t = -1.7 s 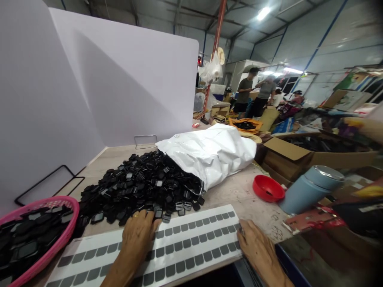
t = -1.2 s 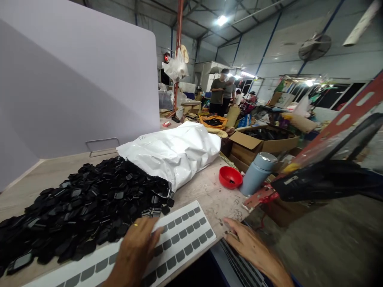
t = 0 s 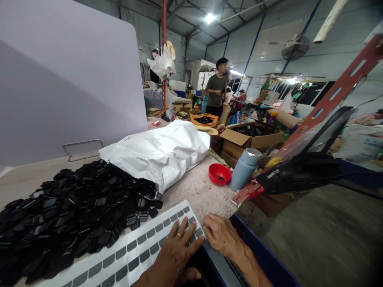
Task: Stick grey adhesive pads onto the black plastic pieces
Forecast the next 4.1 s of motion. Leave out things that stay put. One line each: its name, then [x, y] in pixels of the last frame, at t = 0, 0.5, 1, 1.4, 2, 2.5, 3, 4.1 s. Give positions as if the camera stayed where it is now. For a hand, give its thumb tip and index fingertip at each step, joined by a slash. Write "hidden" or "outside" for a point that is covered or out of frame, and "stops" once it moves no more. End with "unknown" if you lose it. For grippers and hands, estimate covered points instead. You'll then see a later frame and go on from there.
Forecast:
left hand: [200, 282]/[205, 237] [194, 284]/[205, 238] [196, 284]/[205, 237] [196, 282]/[204, 238] [197, 283]/[205, 237] [193, 259]/[195, 228] [196, 271]/[198, 235] [191, 247]/[193, 224]
right hand: [209, 226]/[206, 232] [208, 226]/[205, 231] [208, 226]/[206, 233] [208, 226]/[205, 232] [208, 226]/[206, 232] [207, 227]/[206, 234] [208, 226]/[207, 234] [216, 222]/[213, 229]

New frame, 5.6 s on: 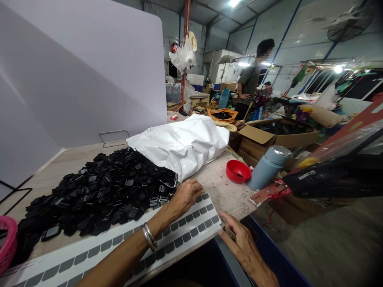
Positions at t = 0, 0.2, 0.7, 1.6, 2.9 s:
white sheet with three rows of grey pads: [144, 247] [142, 244] [111, 228] [89, 193] [85, 192]
small thin metal picking tool: [229, 232] [230, 235] [196, 246] hidden [151, 220]
left hand: [205, 190]/[201, 198] [202, 183]/[199, 192] [175, 133]/[170, 144] [127, 55]/[128, 68] [68, 37]/[73, 50]
right hand: [221, 229]/[219, 212] [220, 232]/[218, 217] [185, 251]/[179, 234] [131, 248]/[123, 244] [138, 232]/[144, 233]

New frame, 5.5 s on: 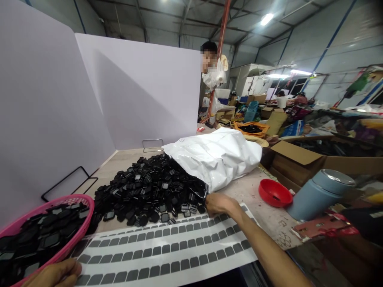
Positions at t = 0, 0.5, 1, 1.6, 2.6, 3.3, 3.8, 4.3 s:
white sheet with three rows of grey pads: [163, 250] [165, 251] [167, 252] [189, 242] [185, 240] stops
right hand: [207, 214]/[210, 212] [251, 217]/[253, 227] [257, 241]/[252, 231] [275, 252]/[268, 254] [268, 246]/[261, 248] [263, 242]/[260, 247] [263, 242]/[260, 247] [259, 242]/[257, 246]

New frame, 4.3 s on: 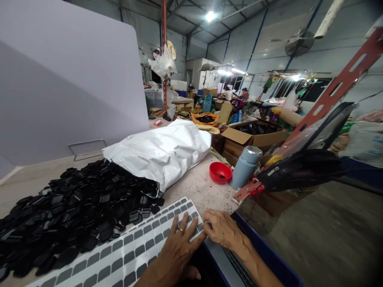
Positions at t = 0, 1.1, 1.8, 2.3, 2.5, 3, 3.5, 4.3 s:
black plastic piece: hidden [145, 203] [166, 249] [161, 251] [160, 252] [162, 254] [162, 255] [166, 254]
grey adhesive pad: [200, 228] [199, 224] [167, 262] [175, 248] [169, 248] [164, 253] [163, 254] [166, 252]
small thin metal picking tool: hidden [206, 225] [193, 237] [181, 249] [178, 249] hidden hidden hidden
left hand: [194, 284]/[208, 230] [145, 212]/[150, 209] [166, 248]/[171, 237] [168, 263]/[165, 244] [169, 260]/[163, 244] [168, 265]/[165, 247] [168, 267]/[165, 247] [169, 251]/[166, 251]
right hand: [208, 222]/[207, 226] [206, 226]/[201, 227] [173, 259]/[166, 245] [179, 247]/[174, 241] [179, 248]/[174, 245] [177, 254]/[168, 249] [176, 254]/[167, 254] [176, 258]/[165, 259]

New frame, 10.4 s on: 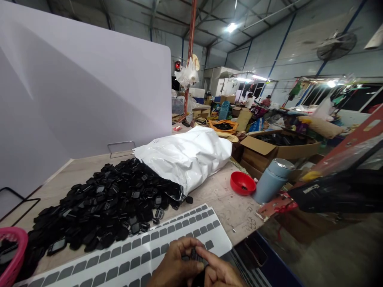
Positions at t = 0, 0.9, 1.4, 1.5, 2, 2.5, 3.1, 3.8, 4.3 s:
grey adhesive pad: hidden [202, 250] [196, 255] [196, 256] [195, 256] [195, 255] hidden hidden hidden
grey adhesive pad: hidden hidden hidden hidden hidden hidden [211, 244] [211, 252] [221, 250]
small thin metal picking tool: hidden [214, 255] [206, 259] hidden hidden hidden hidden [222, 249] [230, 249]
left hand: [203, 266]/[202, 248] [203, 271]/[196, 248] [204, 270]/[197, 253] [204, 269]/[197, 252] [203, 264]/[196, 252] [203, 257]/[197, 255] [209, 235]/[210, 231] [208, 231]/[208, 227] [156, 221]/[161, 220]
right hand: [210, 286]/[195, 246] [214, 256]/[207, 245] [210, 263]/[200, 255] [210, 264]/[200, 255] [209, 263]/[199, 260] [207, 265]/[198, 267] [224, 243]/[218, 244] [219, 245]/[221, 252] [225, 247]/[225, 254]

